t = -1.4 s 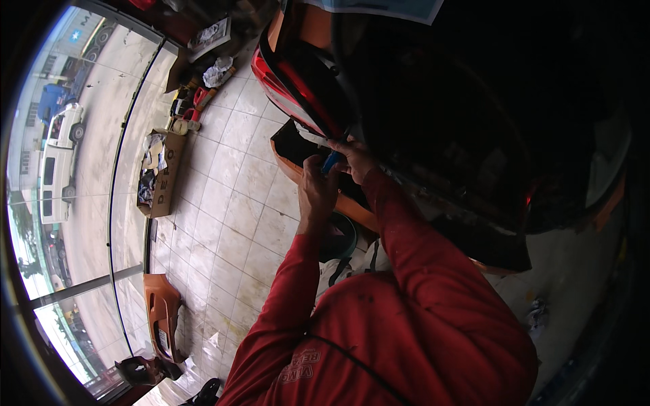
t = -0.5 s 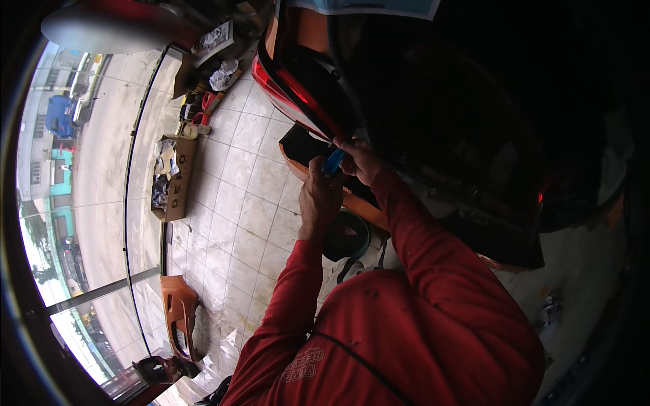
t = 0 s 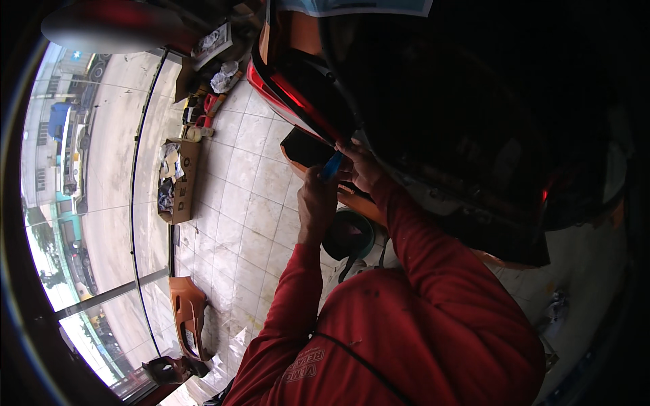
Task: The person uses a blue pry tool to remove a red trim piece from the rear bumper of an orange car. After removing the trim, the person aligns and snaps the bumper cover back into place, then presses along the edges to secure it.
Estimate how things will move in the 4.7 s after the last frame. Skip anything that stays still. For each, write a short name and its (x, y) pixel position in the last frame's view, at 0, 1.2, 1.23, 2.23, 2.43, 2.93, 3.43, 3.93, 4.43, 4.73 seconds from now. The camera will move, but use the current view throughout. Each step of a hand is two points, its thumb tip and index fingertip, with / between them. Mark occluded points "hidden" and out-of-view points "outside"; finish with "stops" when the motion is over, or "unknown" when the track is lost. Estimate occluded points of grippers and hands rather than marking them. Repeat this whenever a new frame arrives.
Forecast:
blue-handled screwdriver: (331, 165) (237, 196) (238, 189) (254, 72) (254, 70) (256, 71) (251, 82) (264, 137) (280, 200) (305, 210)
red taillight assembly: (295, 97) (298, 99) (300, 100) (307, 99) (304, 99) (302, 101) (299, 115) (298, 158) (353, 161) (386, 150)
left hand: (337, 170)/(326, 171) (214, 173)/(227, 175) (211, 167)/(224, 169) (269, 33)/(273, 45) (264, 31)/(274, 40) (265, 30)/(279, 30) (260, 47)/(274, 48) (239, 100)/(259, 98) (257, 170)/(279, 165) (322, 218)/(339, 205)
right hand: (341, 144)/(338, 146) (364, 135)/(355, 142) (364, 138)/(356, 145) (372, 136)/(369, 130) (369, 135)/(367, 130) (375, 137)/(372, 128) (365, 151)/(365, 142) (379, 190)/(377, 179) (422, 118)/(419, 118) (403, 78)/(402, 82)

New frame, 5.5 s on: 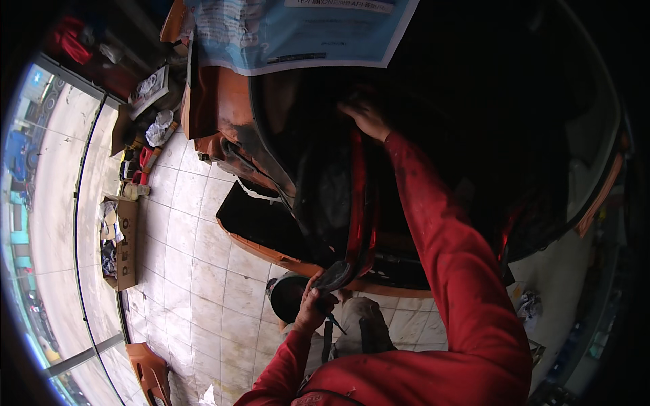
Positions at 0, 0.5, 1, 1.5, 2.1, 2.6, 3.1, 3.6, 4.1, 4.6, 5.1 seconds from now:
blue-handled screwdriver: (329, 316) (325, 312) (326, 314) (327, 316) (328, 314) (329, 313) (329, 312) (332, 314) (348, 311) (317, 333) (294, 347)
red taillight assembly: (343, 198) (337, 208) (334, 209) (333, 211) (336, 203) (336, 203) (341, 206) (348, 206) (351, 194) (350, 191) (355, 205)
left hand: (314, 291)/(322, 270) (303, 289)/(317, 270) (292, 292)/(311, 278) (299, 293)/(310, 275) (301, 291)/(313, 274) (305, 289)/(316, 273) (310, 284)/(319, 269) (316, 287)/(325, 270) (344, 282)/(342, 264) (309, 283)/(310, 272) (303, 327)/(298, 320)
right hand: (338, 110)/(335, 112) (343, 118)/(335, 122) (389, 180)/(383, 178) (398, 168)/(393, 167) (398, 164)/(395, 163) (335, 126)/(324, 126) (328, 122)/(330, 120) (383, 142)/(374, 145) (389, 134)/(381, 138) (402, 155)/(397, 156) (409, 182)/(410, 180)

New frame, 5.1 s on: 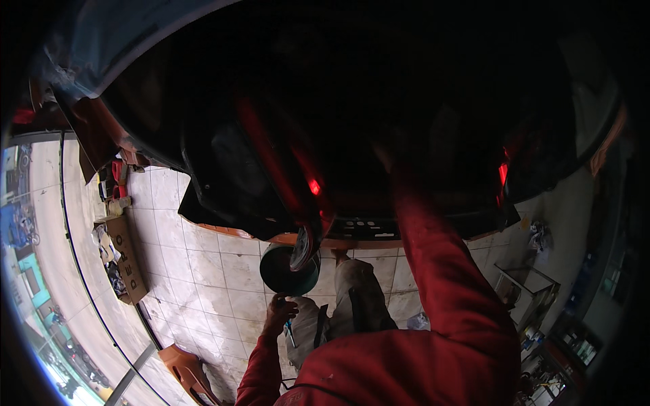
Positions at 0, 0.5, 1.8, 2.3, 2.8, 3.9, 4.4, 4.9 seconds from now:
blue-handled screwdriver: (288, 325) (314, 298) (307, 287) (294, 258) (295, 259) (277, 248) (275, 270) (341, 258)
orange rear bumper cover: (345, 235) (345, 235) (345, 235) (356, 237) (356, 245) (323, 258) (326, 243) (329, 239)
left hand: (293, 303)/(288, 295) (318, 300)/(310, 296) (340, 277)/(328, 260) (323, 244)/(318, 228) (326, 241)/(320, 237) (310, 238)/(308, 233) (295, 241)/(271, 228) (310, 244)/(329, 242)
right hand: (370, 123)/(374, 119) (393, 281)/(395, 270) (398, 252)/(404, 257) (389, 243)/(391, 225) (391, 248)/(398, 241) (394, 256)/(408, 246) (396, 249)/(406, 245) (408, 243)/(417, 238)

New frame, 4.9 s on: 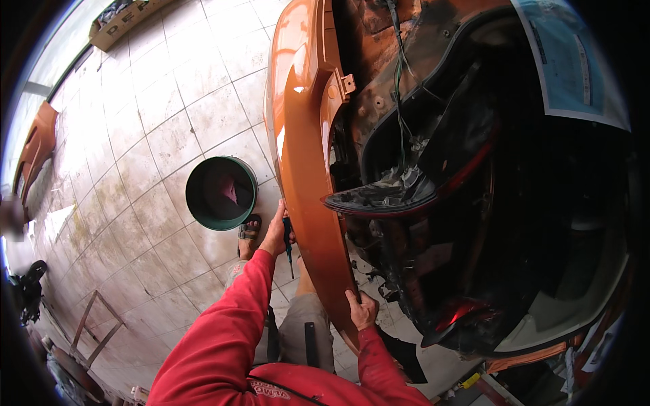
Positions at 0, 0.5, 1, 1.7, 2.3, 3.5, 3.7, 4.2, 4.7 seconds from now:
blue-handled screwdriver: (287, 242) (295, 240) (293, 235) (291, 235) (297, 235) (307, 243) (306, 244) (308, 252) (305, 251)
orange rear bumper cover: (315, 218) (322, 215) (320, 213) (317, 211) (324, 213) (335, 219) stops
left hand: (281, 201)/(297, 219) (288, 207)/(301, 225) (282, 202)/(298, 217) (279, 202)/(296, 213) (297, 203)/(304, 214) (310, 206)/(315, 220) (308, 208)/(314, 222) (310, 214)/(318, 228) (307, 215)/(316, 227)
right hand: (349, 291)/(352, 295) (359, 291)/(364, 295) (358, 286)/(362, 290) (355, 287)/(360, 291) (361, 285)/(366, 289) (376, 279)/(381, 285) (375, 282)/(381, 287) (376, 287)/(383, 292) (371, 286)/(379, 290)

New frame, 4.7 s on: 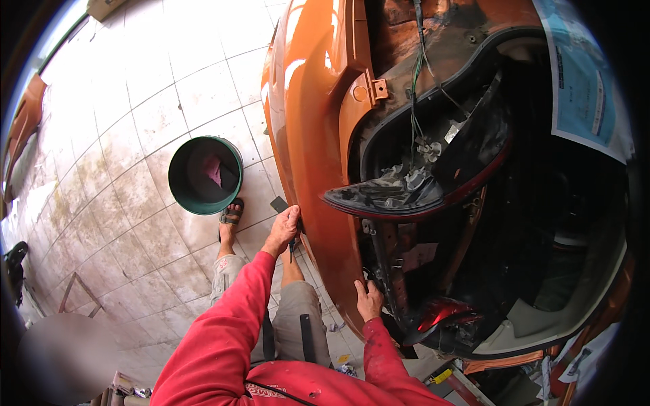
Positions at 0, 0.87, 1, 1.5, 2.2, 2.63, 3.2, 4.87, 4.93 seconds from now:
blue-handled screwdriver: (291, 242) (289, 243) (287, 244) (299, 251) (302, 229) (300, 231) (302, 250) (288, 244) (289, 244)
orange rear bumper cover: (323, 213) (319, 218) (318, 217) (333, 221) (339, 226) (338, 228) (338, 247) (354, 284) (355, 284)
left hand: (297, 204)/(304, 216) (289, 210)/(296, 225) (289, 210)/(299, 222) (306, 215)/(309, 226) (310, 216)/(313, 223) (312, 219)/(316, 225) (293, 212)/(305, 222) (292, 204)/(304, 213) (294, 206)/(307, 210)
right hand: (357, 280)/(363, 284) (349, 290)/(358, 291) (348, 291)/(357, 291) (369, 285)/(373, 286) (374, 289)/(377, 287) (378, 295)/(382, 288) (378, 326)/(388, 324) (384, 309)/(388, 310) (385, 309)/(388, 310)

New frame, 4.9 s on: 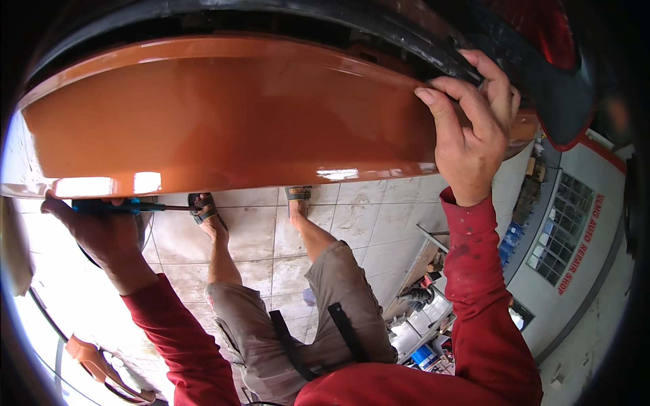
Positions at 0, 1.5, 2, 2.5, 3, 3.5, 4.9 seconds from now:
blue-handled screwdriver: (134, 206) (142, 205) (149, 196) (156, 188) (152, 187) (142, 182) (162, 227)
orange rear bumper cover: (249, 120) (264, 124) (259, 122) (301, 124) (404, 120) (406, 114) (468, 123)
left hand: (45, 207)/(70, 169) (76, 214)/(109, 153) (78, 221)/(94, 166) (80, 184)/(94, 156) (67, 170)/(99, 141) (72, 162)/(100, 132) (104, 180)/(127, 173)
right hand: (422, 89)/(432, 85) (417, 93)/(425, 79) (409, 93)/(423, 79) (504, 155)/(522, 142) (515, 114)/(523, 119) (512, 105)/(519, 109) (510, 95)/(521, 100)

